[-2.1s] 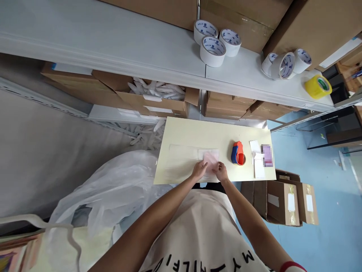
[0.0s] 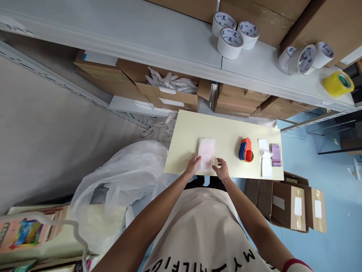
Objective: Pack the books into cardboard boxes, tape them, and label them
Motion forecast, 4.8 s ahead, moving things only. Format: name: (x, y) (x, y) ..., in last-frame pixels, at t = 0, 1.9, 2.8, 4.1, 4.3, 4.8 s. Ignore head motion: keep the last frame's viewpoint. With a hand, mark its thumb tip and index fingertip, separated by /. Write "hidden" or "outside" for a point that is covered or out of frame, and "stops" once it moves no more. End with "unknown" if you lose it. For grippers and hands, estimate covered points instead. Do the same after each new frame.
small pink book: (206, 153) (187, 126) (192, 130) stops
white foam wrapping sheet: (206, 153) (187, 126) (193, 130) stops
left hand: (201, 156)/(201, 156) (182, 136)/(180, 132) (204, 197)/(202, 193) outside outside outside
right hand: (212, 166)/(216, 159) (191, 142)/(195, 131) (220, 182)/(218, 178) outside outside outside

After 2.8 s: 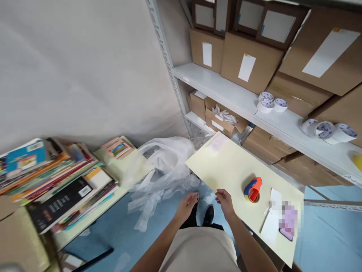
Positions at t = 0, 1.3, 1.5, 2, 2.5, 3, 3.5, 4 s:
cardboard box with white labels: (17, 238) (17, 238) (17, 238) outside outside outside (54, 258) (170, 170)
left hand: (198, 195)/(197, 194) outside outside outside outside unknown
right hand: (216, 193)/(216, 191) outside outside outside/(34, 261) outside/(14, 271) outside (71, 263)/(114, 219) (234, 193)/(237, 183)

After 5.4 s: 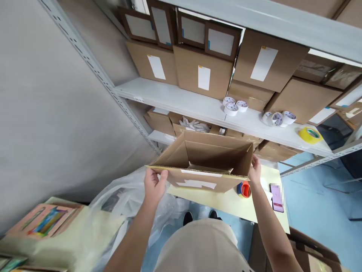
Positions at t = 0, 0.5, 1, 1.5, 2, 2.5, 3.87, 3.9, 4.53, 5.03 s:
cardboard box with white labels: (204, 162) (212, 165) (203, 174) (199, 183) (196, 173) (204, 183) (204, 178) (204, 178) (205, 188) (205, 187)
orange and blue tape dispenser: (244, 189) (244, 189) (244, 189) (244, 189) (244, 189) (244, 189) (252, 165) (251, 161) (213, 157) (218, 159)
left hand: (166, 168)/(160, 166) (173, 174)/(175, 168) (168, 170)/(157, 162) (167, 183)/(149, 172) (171, 183)/(146, 170) (179, 190)/(169, 179) (212, 181)/(198, 164) (211, 182)/(196, 164) (204, 201)/(199, 176) (200, 170)/(199, 163)
right hand: (246, 159)/(249, 153) (248, 190)/(233, 167) (232, 155)/(235, 138) (219, 155)/(220, 150) (220, 152)/(224, 152) (223, 164)/(222, 159) (251, 174)/(254, 164) (253, 172)/(258, 161) (217, 150)/(218, 152) (219, 155)/(219, 154)

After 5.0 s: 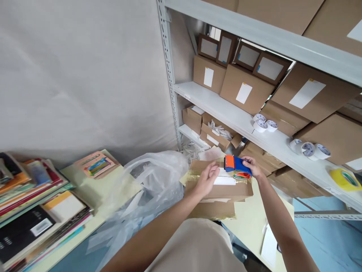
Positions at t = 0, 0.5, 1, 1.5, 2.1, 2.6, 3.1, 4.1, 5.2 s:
cardboard box with white labels: (218, 189) (218, 189) (218, 189) (216, 190) (220, 185) (219, 182) (218, 179) (217, 177) (217, 185)
orange and blue tape dispenser: (238, 166) (238, 166) (236, 174) (237, 177) (259, 173) (265, 177) (268, 178) (263, 179) (264, 212)
right hand: (241, 162)/(239, 162) (242, 165)/(241, 164) (237, 172)/(239, 171) (238, 173)/(239, 171) (256, 173)/(255, 173) (262, 178)/(260, 180) (265, 181)/(268, 185) (259, 183)/(263, 185) (242, 201)/(245, 181)

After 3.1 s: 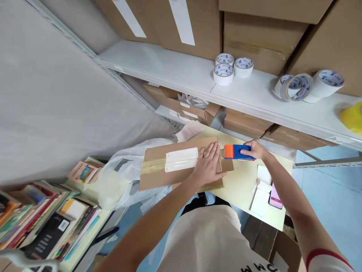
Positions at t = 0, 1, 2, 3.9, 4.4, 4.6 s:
cardboard box with white labels: (181, 164) (182, 162) (180, 172) (197, 172) (201, 171) (210, 162)
orange and blue tape dispenser: (238, 152) (238, 150) (243, 184) stops
left hand: (227, 173)/(220, 147) (227, 175)/(225, 157) (144, 193)/(149, 168) (145, 180)/(169, 169) (169, 167)/(169, 146) unknown
right hand: (239, 153)/(247, 155) (239, 154)/(245, 153) (207, 184)/(214, 159) (238, 210)/(229, 189) (229, 199)/(233, 181) (243, 192)/(246, 180)

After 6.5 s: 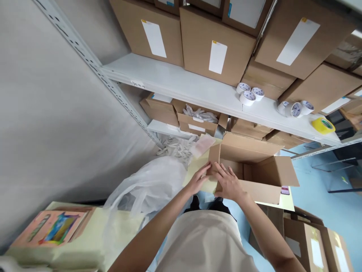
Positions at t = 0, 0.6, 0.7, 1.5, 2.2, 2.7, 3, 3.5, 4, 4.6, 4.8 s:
small pink book: (203, 145) (197, 140) (197, 140) (188, 132) (247, 157) (236, 166) (236, 166) (236, 166) hidden hidden hidden
white foam wrapping sheet: (203, 145) (197, 140) (197, 139) (187, 131) (247, 157) (236, 166) (236, 166) (236, 166) hidden hidden hidden
cardboard box with white labels: (249, 169) (246, 155) (246, 154) (251, 163) (244, 163) (247, 163) (245, 163) (239, 167) (239, 160) stops
right hand: (217, 194)/(210, 173) (219, 171)/(214, 160) (219, 170)/(215, 159) (222, 176)/(222, 157) (265, 178)/(277, 168) (286, 176)/(291, 168) (281, 172)/(278, 165) (273, 189)/(265, 173) (269, 168)/(270, 162) (267, 155)/(263, 154) (263, 156)/(259, 156)

